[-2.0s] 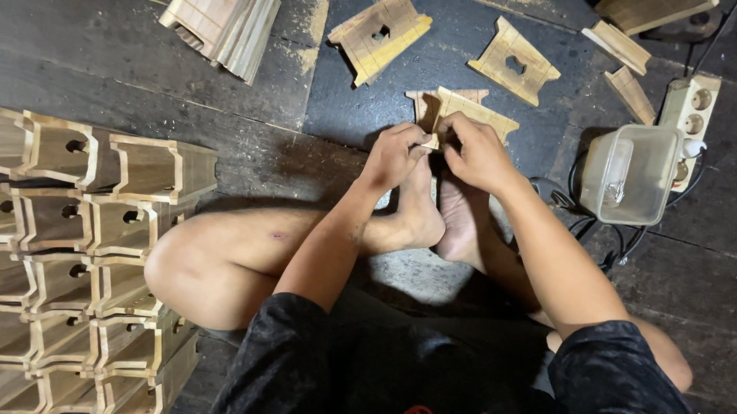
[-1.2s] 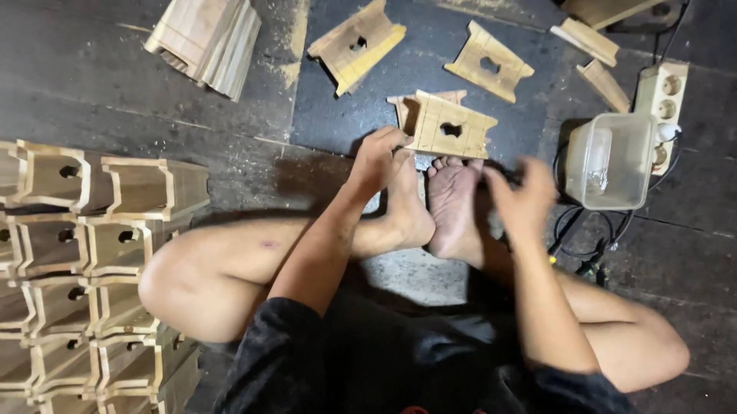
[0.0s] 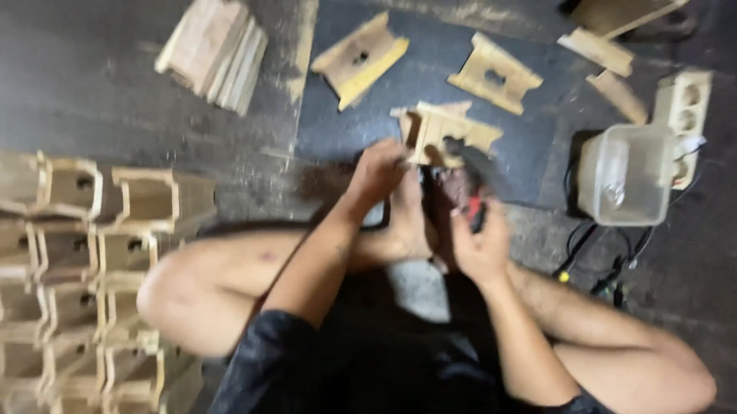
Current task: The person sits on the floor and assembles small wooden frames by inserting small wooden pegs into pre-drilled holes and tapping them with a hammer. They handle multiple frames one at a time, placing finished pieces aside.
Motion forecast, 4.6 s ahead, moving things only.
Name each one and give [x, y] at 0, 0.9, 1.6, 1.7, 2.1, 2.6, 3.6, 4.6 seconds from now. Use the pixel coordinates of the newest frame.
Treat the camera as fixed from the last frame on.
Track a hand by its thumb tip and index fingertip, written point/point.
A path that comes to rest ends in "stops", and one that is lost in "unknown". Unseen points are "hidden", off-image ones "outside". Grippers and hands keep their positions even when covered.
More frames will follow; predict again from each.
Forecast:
claw hammer with red and black handle: [474, 190] [463, 186] [464, 182] [458, 192] [530, 214] [546, 237] stops
left hand: [413, 158]/[402, 159] [416, 157]/[404, 157] [407, 152]/[404, 152] [407, 152]/[404, 150] [423, 152]/[414, 134] [455, 122]/[431, 116] stops
right hand: [446, 210]/[463, 190] [453, 203]/[458, 197] [452, 204]/[461, 188] [451, 203]/[457, 180] [511, 233]/[539, 194] [603, 166]/[601, 156] [487, 152]/[502, 141] [461, 155]/[466, 144]

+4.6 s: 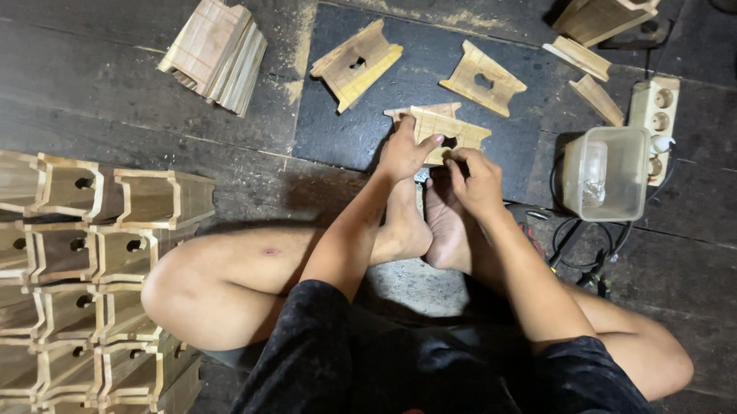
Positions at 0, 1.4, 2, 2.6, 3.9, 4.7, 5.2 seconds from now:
partly assembled wooden frame with keyhole: [447, 138] [451, 141] [442, 148] [449, 145] [500, 156] [568, 208] [546, 204]
claw hammer with red and black handle: [533, 241] [472, 196] [490, 201] [466, 201] [554, 249] stops
solid pinkish wooden side panel: [421, 112] [421, 112] [421, 112] [421, 112] [421, 112] [449, 113] [445, 146]
left hand: [443, 135]/[421, 127] [443, 136]/[418, 125] [437, 139]/[412, 121] [442, 132]/[416, 115] [481, 183]/[473, 161] [412, 136]/[432, 96] [415, 147]/[434, 131]
right hand: [449, 165]/[454, 154] [464, 209]/[474, 212] [468, 209]/[477, 204] [462, 212]/[467, 211] [510, 220]/[541, 199] [566, 231]/[616, 194] [548, 242]/[582, 192]

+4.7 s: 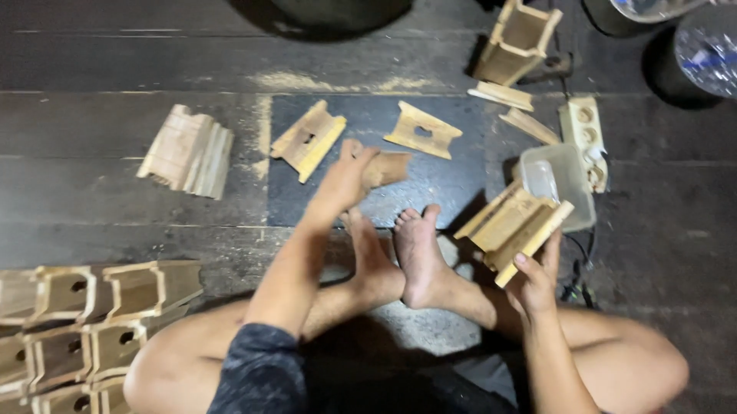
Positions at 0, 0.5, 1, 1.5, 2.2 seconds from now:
partly assembled wooden frame with keyhole: [515, 231] [499, 230] [404, 187] stops
solid pinkish wooden side panel: [382, 169] [390, 195] [384, 206] hidden hidden
left hand: [368, 190]/[378, 153] [375, 198]/[390, 180] [372, 208]/[372, 173] [381, 210]/[370, 183] [407, 208]/[409, 188]
right hand: [516, 253]/[555, 211] [507, 266]/[531, 213] [416, 221]/[412, 159] [436, 207]/[434, 193] [436, 210]/[435, 197]

